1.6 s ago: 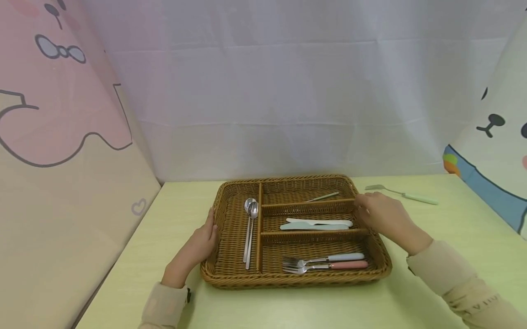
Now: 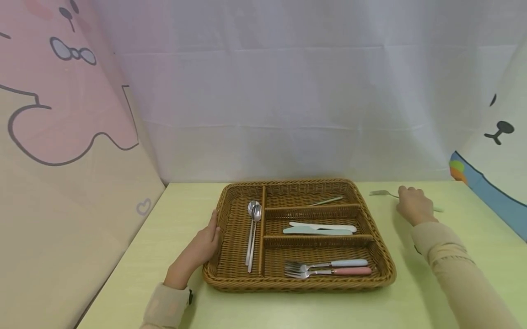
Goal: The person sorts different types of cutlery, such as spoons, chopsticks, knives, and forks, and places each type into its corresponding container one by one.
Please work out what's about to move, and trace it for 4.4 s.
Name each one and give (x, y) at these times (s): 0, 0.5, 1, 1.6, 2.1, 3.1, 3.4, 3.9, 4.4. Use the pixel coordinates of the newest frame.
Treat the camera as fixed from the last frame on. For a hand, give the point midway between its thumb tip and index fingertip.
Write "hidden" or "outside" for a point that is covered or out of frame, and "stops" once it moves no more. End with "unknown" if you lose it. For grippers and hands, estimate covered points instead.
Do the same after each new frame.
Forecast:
fork with light green handle: (406, 200) (406, 200) (407, 202) (407, 205) (406, 206) (395, 198) (388, 203) (354, 211) (334, 231)

